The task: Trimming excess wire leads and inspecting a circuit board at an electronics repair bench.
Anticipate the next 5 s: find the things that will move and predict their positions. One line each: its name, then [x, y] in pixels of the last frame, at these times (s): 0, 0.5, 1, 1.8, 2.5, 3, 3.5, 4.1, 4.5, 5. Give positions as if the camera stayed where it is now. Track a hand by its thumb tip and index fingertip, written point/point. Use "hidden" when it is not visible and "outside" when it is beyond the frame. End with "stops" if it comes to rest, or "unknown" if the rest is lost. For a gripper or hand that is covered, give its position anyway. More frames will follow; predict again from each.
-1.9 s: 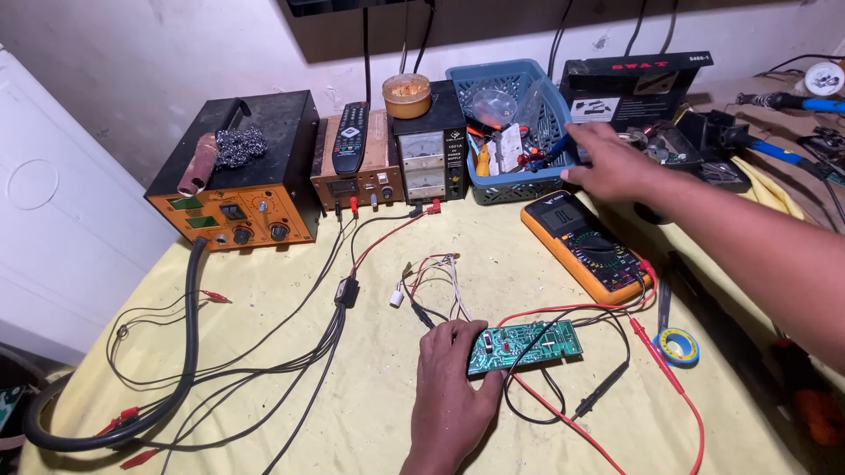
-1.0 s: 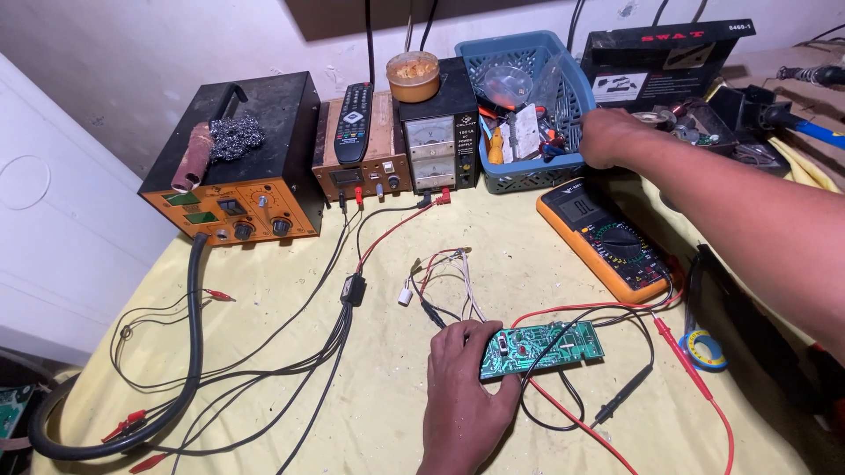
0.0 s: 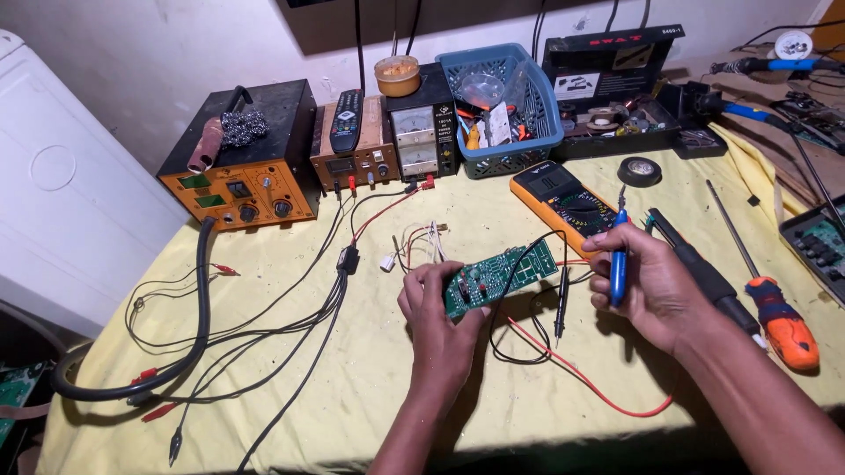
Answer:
circuit board with attached wires: [499, 278] [496, 274] [487, 273] [495, 275] [500, 267] [482, 255] [484, 259] [479, 266] [471, 260] [470, 247]
blue-handled wire cutters: [618, 251] [566, 242] [572, 253] [571, 273] [567, 255] [525, 280] [524, 279] [513, 300] [518, 297] [521, 289]
black multimeter probe with lead: [562, 301] [553, 342] stops
left hand: [481, 311]/[463, 272] [467, 292]/[479, 260] [457, 297]/[428, 226] [490, 292]/[457, 266] [454, 285]/[467, 258] [469, 278]/[453, 252] [451, 277]/[447, 262] [445, 281]/[443, 274] [443, 275]/[440, 269] [443, 265]/[441, 249]
right hand: [597, 240]/[590, 246] [540, 275]/[534, 244] [536, 272]/[538, 257] [547, 277]/[536, 258] [541, 259]/[534, 240] [489, 298]/[501, 294] [506, 304]/[507, 289] [511, 320]/[501, 287] [509, 311]/[514, 277] [527, 309]/[516, 271]

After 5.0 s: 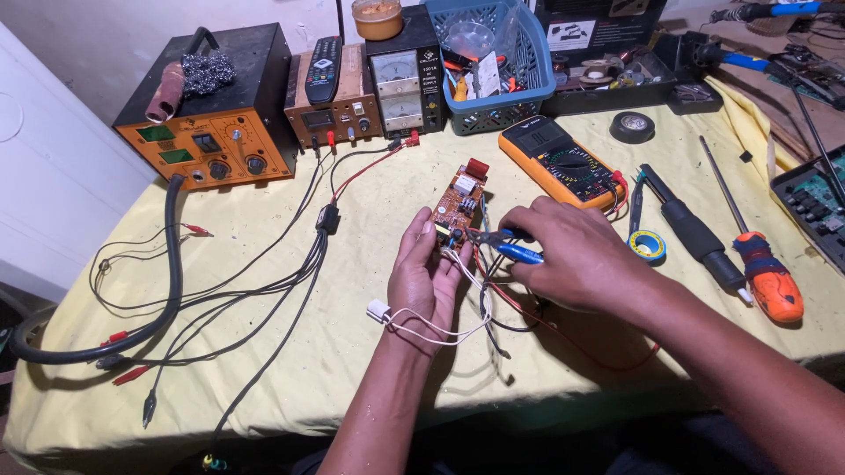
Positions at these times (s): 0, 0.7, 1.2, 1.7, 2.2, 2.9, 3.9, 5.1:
circuit board with attached wires: [458, 205] [459, 203] [464, 217] [465, 213] [474, 220] [470, 234] [467, 238] [470, 242]
blue-handled wire cutters: [512, 247] [521, 245] [501, 262] [502, 257] [511, 247] [496, 247] hidden [494, 257]
left hand: [430, 223]/[428, 208] [430, 227]/[426, 209] [427, 238]/[433, 225] [428, 243]/[432, 225] [431, 235]/[435, 225] [437, 233]/[447, 228] [441, 235]/[449, 229] [445, 237]/[453, 237]
right hand: [518, 267]/[507, 229] [501, 257]/[498, 255] [515, 279]/[496, 255] [507, 279]/[496, 259] [529, 256]/[508, 235] [525, 244]/[492, 235] [516, 246]/[497, 238] [520, 257]/[518, 251]

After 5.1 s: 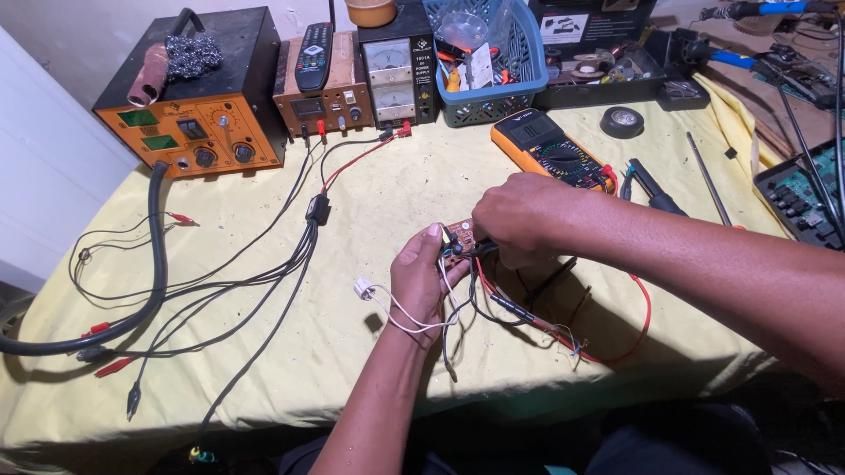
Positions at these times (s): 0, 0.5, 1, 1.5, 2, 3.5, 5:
circuit board with attached wires: [461, 234] [457, 233] [462, 233] [461, 230] [471, 217] [465, 208] [465, 207]
blue-handled wire cutters: [485, 248] [483, 249] [486, 247] [505, 254] [506, 270] [482, 288] [475, 292]
left hand: [436, 228]/[444, 229] [435, 225]/[438, 222] [436, 226]/[437, 221] [436, 226]/[437, 219] [430, 225]/[432, 220] [428, 227]/[425, 224] [418, 229]/[421, 234]
right hand: [510, 249]/[508, 242] [509, 249]/[481, 240] [507, 255]/[479, 249] [500, 262]/[485, 259] [483, 270]/[480, 269] [466, 257]/[461, 278] [458, 263]/[451, 281]

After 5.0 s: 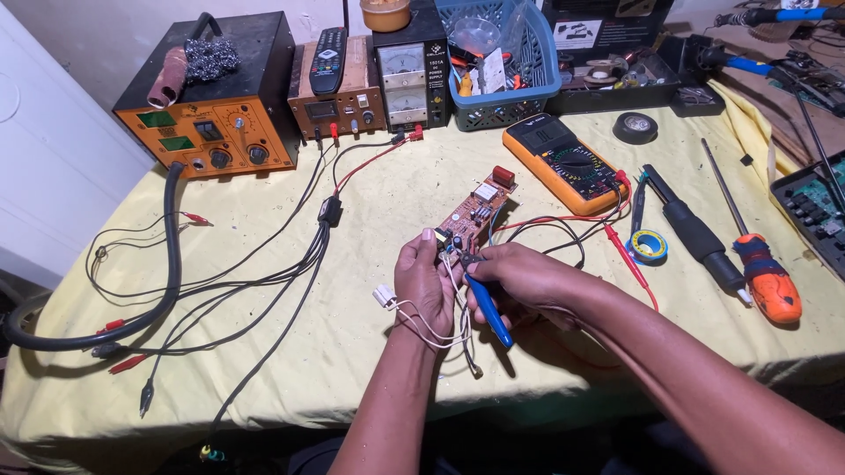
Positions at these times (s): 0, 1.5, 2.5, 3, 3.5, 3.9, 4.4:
blue-handled wire cutters: [485, 298] [478, 310] [472, 313] [499, 268] [493, 279] [486, 285] [508, 283]
left hand: [428, 234]/[431, 239] [440, 232]/[442, 239] [423, 221]/[422, 224] [449, 226]/[428, 220] [464, 211]/[470, 218] [457, 206]/[457, 203] [401, 217]/[394, 212]
right hand: [468, 269]/[461, 287] [465, 271]/[460, 289] [460, 274]/[453, 291] [492, 235]/[482, 248] [478, 249]/[472, 266] [476, 250]/[464, 261] [504, 257]/[491, 260]

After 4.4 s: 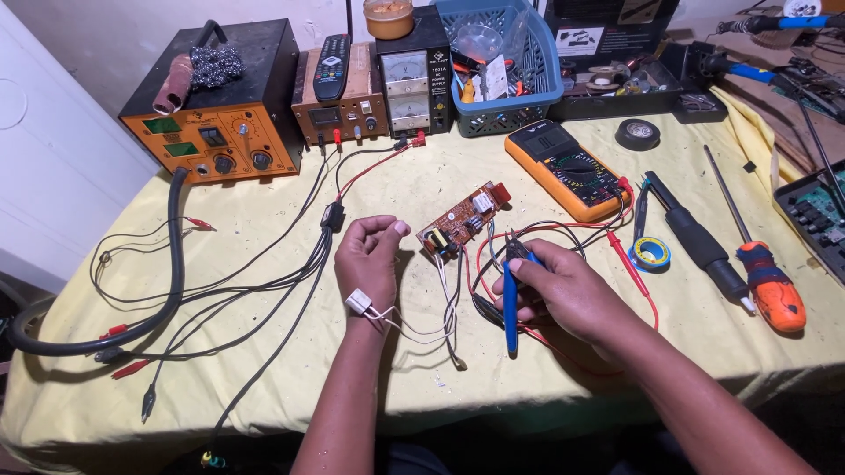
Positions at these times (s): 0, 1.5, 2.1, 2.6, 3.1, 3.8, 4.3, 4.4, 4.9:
blue-handled wire cutters: [511, 290] [516, 300] [516, 300] [522, 292] [576, 283] [716, 346] [794, 374] [753, 342] [556, 274]
left hand: [403, 224]/[396, 218] [328, 274]/[318, 264] [426, 311]/[428, 292] [544, 424]/[560, 421] [537, 308]/[520, 302] [435, 263]/[431, 254] [439, 234]/[427, 224] [444, 235]/[444, 235] [455, 248]/[456, 252]
right hand: [506, 264]/[493, 267] [521, 273]/[508, 281] [522, 271]/[509, 280] [524, 266]/[516, 274] [540, 302]/[541, 291] [725, 390]/[701, 378] [759, 393]/[765, 403] [712, 362]/[718, 370] [525, 282]/[516, 280]

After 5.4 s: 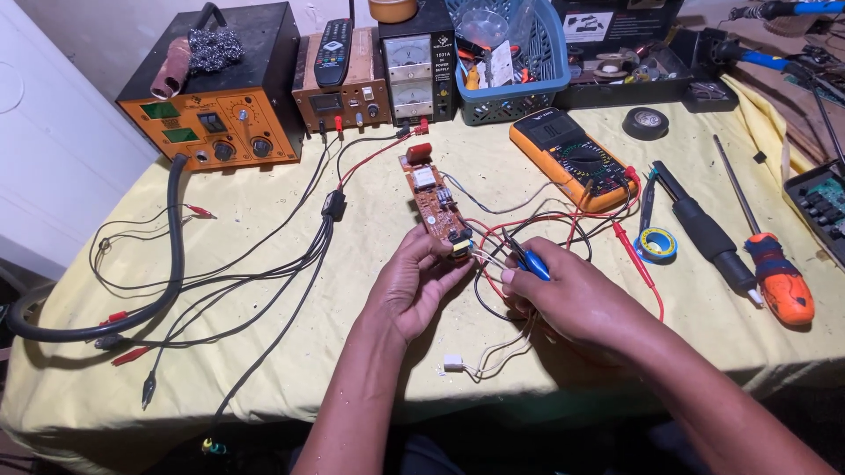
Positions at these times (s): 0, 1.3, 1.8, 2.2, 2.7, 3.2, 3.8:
circuit board with attached wires: [434, 202] [431, 212] [438, 232] [445, 227] [454, 230] [463, 236] [465, 248]
blue-handled wire cutters: [531, 261] [542, 260] [535, 269] [540, 303] [542, 308] [550, 307] [542, 302]
left hand: [453, 246]/[446, 221] [453, 223]/[444, 213] [490, 245]/[447, 221] [504, 246]/[458, 212] [493, 253]/[461, 228] [504, 260]/[486, 233] [498, 265]/[486, 229]
right hand: [510, 278]/[507, 271] [527, 279]/[517, 257] [530, 291]/[528, 279] [521, 300]/[511, 322] [522, 290]/[514, 320] [524, 291]/[523, 324] [509, 286]/[515, 313]

